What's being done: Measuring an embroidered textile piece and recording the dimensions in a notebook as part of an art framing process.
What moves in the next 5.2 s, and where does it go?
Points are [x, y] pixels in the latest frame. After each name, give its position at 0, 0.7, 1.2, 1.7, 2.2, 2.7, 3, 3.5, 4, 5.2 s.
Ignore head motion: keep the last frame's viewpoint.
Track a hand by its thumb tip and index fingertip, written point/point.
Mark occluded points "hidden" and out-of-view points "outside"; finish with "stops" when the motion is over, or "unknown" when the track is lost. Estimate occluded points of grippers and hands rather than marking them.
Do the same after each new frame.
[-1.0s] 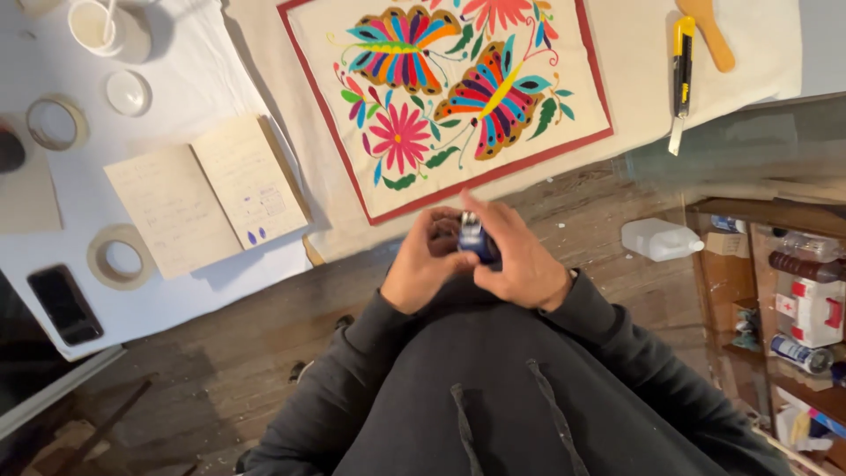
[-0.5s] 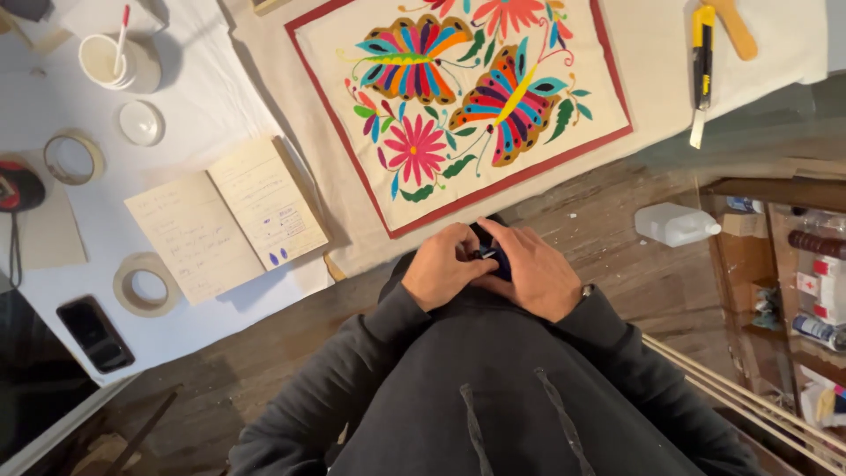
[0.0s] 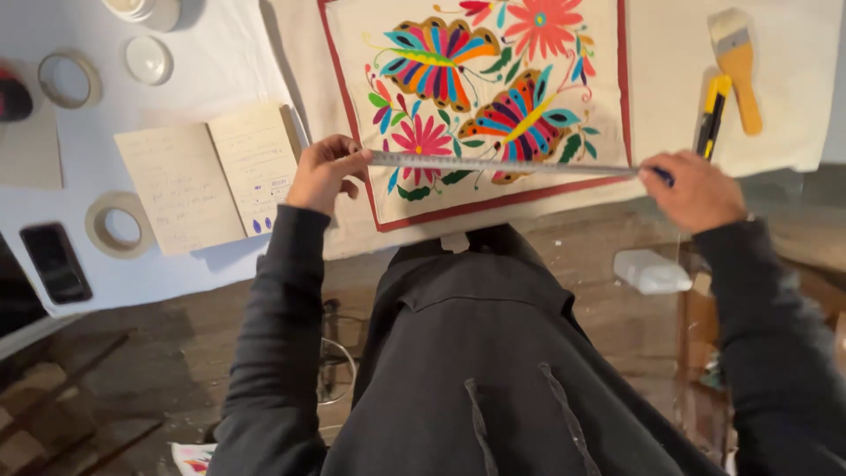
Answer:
blue tape measure: [660, 176] [669, 200] [661, 209] [613, 268] [587, 245] [586, 238] [588, 239] [603, 239] [603, 239] [696, 156]
left hand: [370, 152]/[363, 156] [391, 226]/[390, 227] [388, 228]/[381, 220] [375, 218]/[367, 207] [416, 228]/[404, 212] [445, 242]/[439, 233] [414, 228]/[405, 211] [308, 230]/[294, 216] [317, 228]/[306, 208] [344, 197]/[342, 224]
right hand: [645, 174]/[648, 169] [657, 200]/[662, 195] [649, 209]/[654, 206] [589, 251]/[592, 252] [572, 226]/[576, 227] [570, 219]/[575, 221] [572, 219]/[576, 221] [573, 222]/[580, 221] [582, 221]/[587, 220] [676, 154]/[685, 155]

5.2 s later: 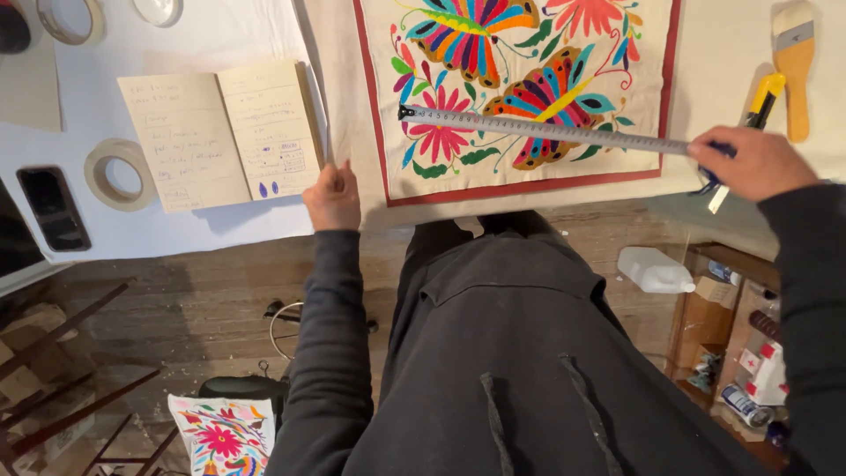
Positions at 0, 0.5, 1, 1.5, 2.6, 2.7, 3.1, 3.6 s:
blue tape measure: [716, 156] [724, 111] [725, 109] [730, 112] [735, 115] stops
left hand: [343, 165]/[338, 193] [330, 165]/[325, 187] [339, 180]/[335, 210] [417, 189]/[401, 152] [297, 196]/[271, 178] [299, 198]/[275, 178] [296, 195]/[263, 179] [295, 197]/[265, 179]
right hand: [696, 152]/[704, 154] [703, 107]/[716, 110] [704, 106]/[719, 106] [706, 106]/[721, 107] [712, 111]/[726, 108] stops

